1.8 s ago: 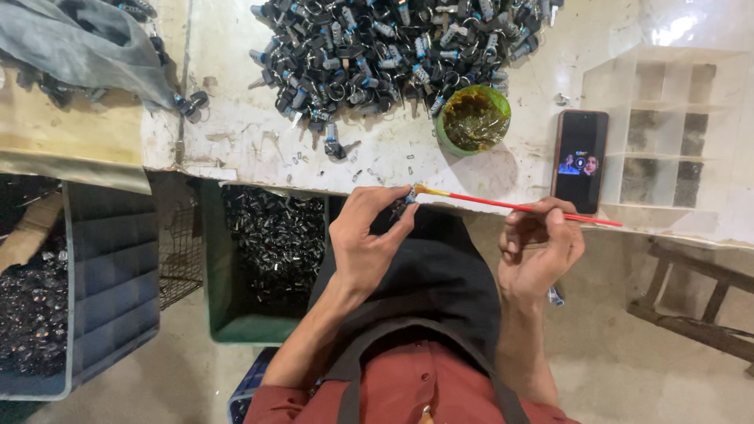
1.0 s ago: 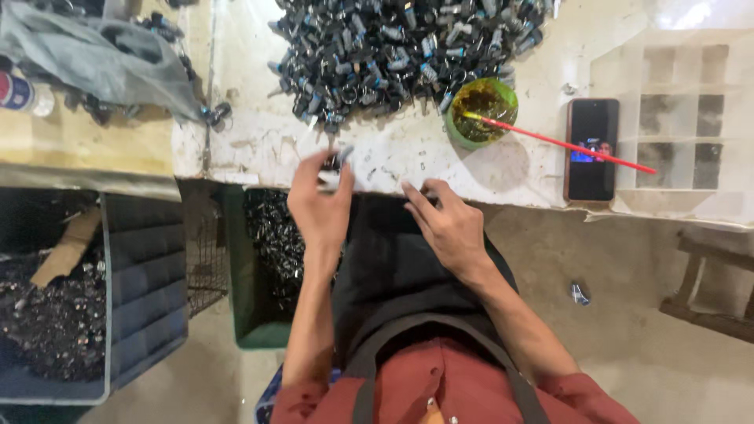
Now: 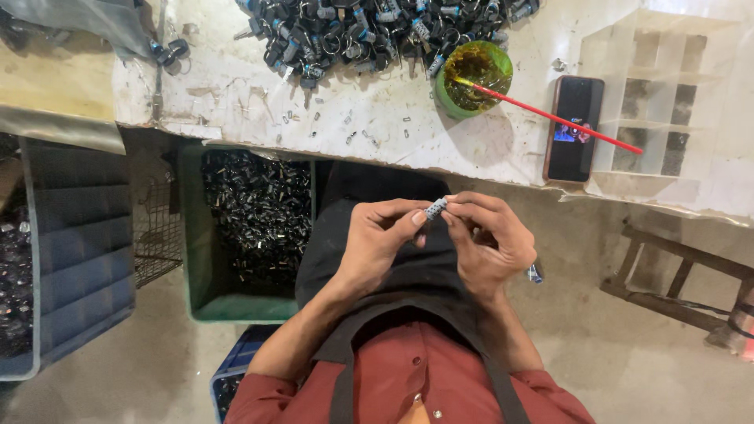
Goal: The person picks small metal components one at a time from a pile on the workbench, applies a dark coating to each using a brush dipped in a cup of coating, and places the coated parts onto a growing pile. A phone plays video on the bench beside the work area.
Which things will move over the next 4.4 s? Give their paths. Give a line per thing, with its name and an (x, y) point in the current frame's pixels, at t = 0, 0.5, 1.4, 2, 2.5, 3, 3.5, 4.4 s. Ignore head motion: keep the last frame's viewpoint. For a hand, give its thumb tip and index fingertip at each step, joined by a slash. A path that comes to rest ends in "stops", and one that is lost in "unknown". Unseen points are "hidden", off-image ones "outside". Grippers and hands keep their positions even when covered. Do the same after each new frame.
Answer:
red paintbrush: (548, 115) (548, 115) (603, 166) (544, 117) stops
small lock cylinder with key: (434, 210) (423, 182) (401, 172) hidden hidden hidden hidden hidden
small lock cylinder with key: hidden hidden hidden hidden (312, 90) (313, 105) (424, 188) (410, 171)
left hand: (424, 218)/(434, 208) (422, 199)/(426, 172) (396, 189)/(384, 167) (318, 93)/(320, 67) (309, 100)/(301, 86) (297, 136)/(307, 98) (423, 204)/(415, 179) (408, 186)/(404, 158)
right hand: (446, 209)/(458, 205) (520, 145)/(530, 131) (648, 188)/(607, 178) (400, 174)/(405, 152) (391, 179)/(393, 167) (422, 148)/(422, 142) (437, 191)/(444, 185) (542, 124)/(546, 114)

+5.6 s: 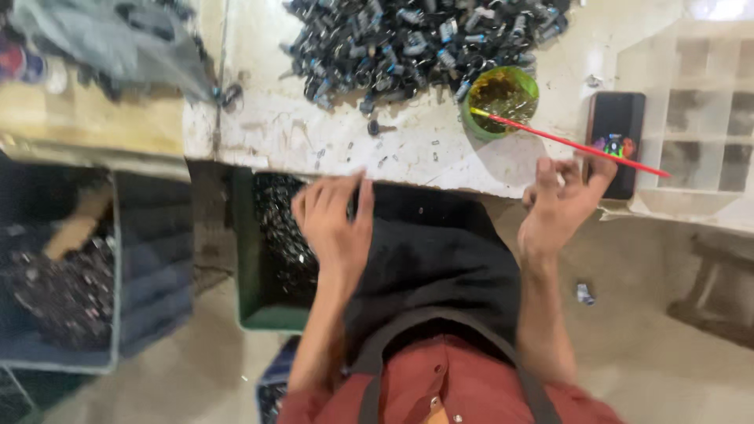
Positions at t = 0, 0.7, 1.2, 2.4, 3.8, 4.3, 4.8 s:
red paintbrush: (568, 143) (568, 143) (568, 143) (596, 160) (551, 153) stops
small lock cylinder with key: (370, 115) (332, 170) (407, 183) (436, 187) hidden hidden hidden
small lock cylinder with key: hidden hidden hidden hidden (311, 117) (401, 186) (476, 202)
left hand: (367, 179)/(358, 167) (328, 189)/(324, 171) (411, 195)/(401, 175) (434, 200)/(426, 179) (311, 126)/(312, 111) (403, 193)/(402, 177) (462, 223)/(470, 201)
right hand: (541, 162)/(563, 157) (423, 181)/(434, 146) (448, 184)/(450, 172) (648, 173)/(615, 172) (398, 164)/(400, 138) (440, 190)/(441, 180) (485, 207)/(491, 198)

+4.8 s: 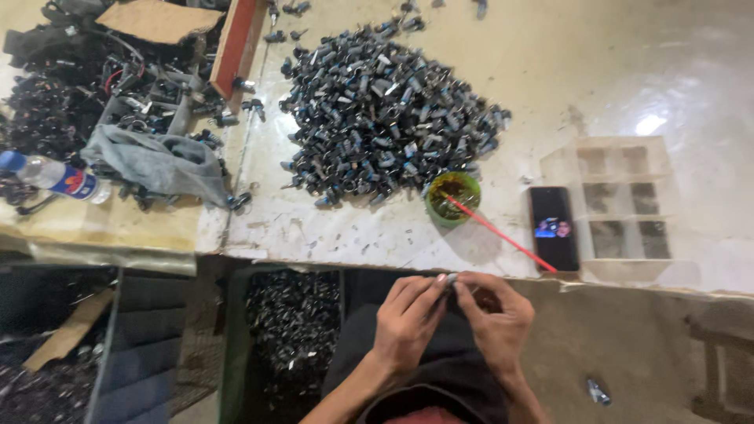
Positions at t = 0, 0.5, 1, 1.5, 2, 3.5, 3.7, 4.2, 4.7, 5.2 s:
red paintbrush: (498, 232) (498, 232) (499, 217) (509, 281) (510, 262) (504, 225) stops
small lock cylinder with key: (449, 280) (425, 274) (414, 271) (401, 268) (401, 273) hidden hidden hidden hidden hidden
small lock cylinder with key: hidden hidden hidden (325, 203) (325, 203) (371, 256) (392, 259) (408, 263) (440, 272) (441, 271)
left hand: (438, 300)/(440, 277) (427, 274)/(426, 262) (419, 254)/(417, 240) (402, 279)/(394, 259) (396, 283)/(387, 265) (379, 260)/(380, 239) (395, 268)/(391, 246) (418, 272)/(409, 251) (445, 287)/(435, 265) (437, 292)/(439, 269)
right hand: (459, 286)/(462, 277) (432, 284)/(437, 279) (482, 208)/(461, 204) (547, 288)/(524, 289) (557, 271)/(533, 269) unknown

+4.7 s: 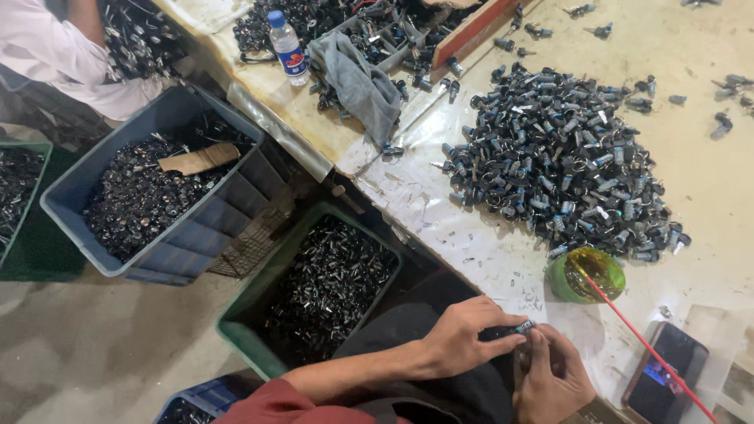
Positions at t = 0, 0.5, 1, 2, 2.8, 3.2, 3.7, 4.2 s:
red paintbrush: (643, 342) (643, 342) (644, 343) (607, 401) (630, 339) stops
small lock cylinder with key: (521, 327) (522, 328) (525, 293) (496, 306) hidden hidden hidden hidden
small lock cylinder with key: hidden hidden hidden (461, 198) (453, 202) (462, 282) (493, 319) (504, 331)
left hand: (519, 343)/(523, 319) (508, 342)/(528, 324) (517, 310)/(526, 289) (487, 322)/(491, 299) (440, 207)/(435, 197) (444, 272)/(460, 279) (477, 334)/(484, 312) (486, 344)/(496, 325)
right hand: (536, 333)/(538, 328) (529, 340)/(536, 337) (628, 339)/(616, 335) outside/(605, 410) (515, 343)/(526, 335) (519, 330)/(525, 321) (522, 345)/(538, 337) (501, 349)/(512, 346)

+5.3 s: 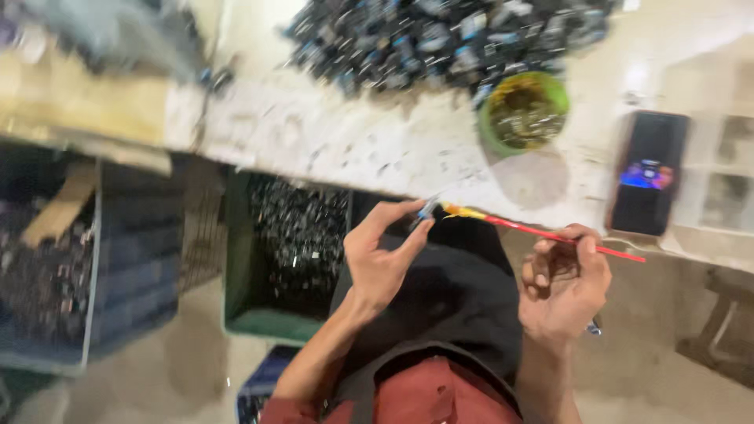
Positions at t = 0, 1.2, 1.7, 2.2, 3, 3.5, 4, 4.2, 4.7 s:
red paintbrush: (542, 233) (595, 172) (595, 172) (595, 172) (595, 172) (595, 172) (595, 172) (595, 172) (590, 222)
small lock cylinder with key: hidden hidden hidden (349, 77) (495, 198) (475, 217) (450, 241) (401, 203) (443, 196)
left hand: (429, 224)/(419, 204) (363, 87)/(346, 90) (368, 85)/(369, 54) (366, 81)/(355, 75) (486, 225)/(487, 203) (484, 228)/(486, 203) (441, 251)/(442, 234) (405, 216)/(406, 194) (442, 211)/(433, 187)
right hand: (597, 250)/(572, 243) (450, 218)/(462, 180) (488, 206)/(488, 200) (518, 206)/(517, 199) (492, 157)/(491, 148) (491, 149)/(498, 140) (500, 233)/(510, 226) (583, 193)/(596, 174) (625, 234)/(594, 230)

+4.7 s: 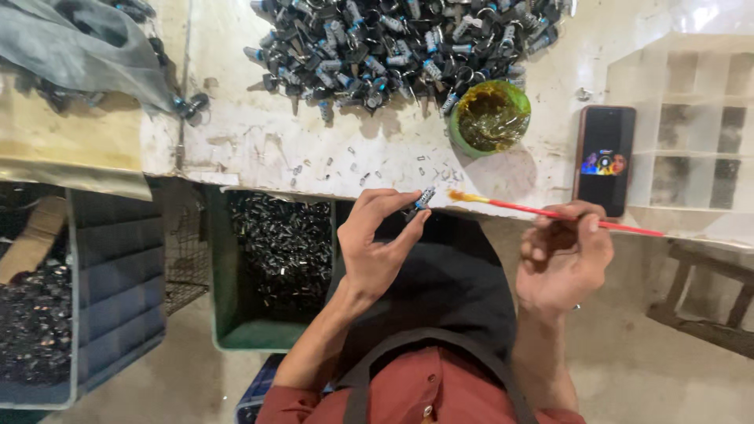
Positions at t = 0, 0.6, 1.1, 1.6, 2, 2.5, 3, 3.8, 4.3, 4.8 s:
red paintbrush: (556, 214) (601, 192) (476, 144) (476, 144) (476, 144) (476, 144) (476, 144) (476, 144) (476, 144) hidden
small lock cylinder with key: hidden hidden hidden hidden (385, 114) (435, 154) (431, 195) (412, 208) (370, 188) (444, 203)
left hand: (423, 214)/(413, 192) (339, 221)/(319, 200) (352, 104)/(349, 87) (266, 106)/(282, 100) (394, 120)/(399, 103) (432, 174)/(433, 155) (414, 205)/(426, 187) (404, 201)/(417, 174) (371, 203)/(368, 179) (439, 228)/(431, 211)
right hand: (589, 219)/(562, 218) (578, 186)/(567, 180) (421, 225)/(437, 184) (440, 228)/(444, 219) (478, 199)/(477, 194) (436, 181)/(436, 173) (457, 189)/(455, 191) (461, 245)/(439, 233) (427, 172)/(425, 170) (462, 194)/(465, 192)

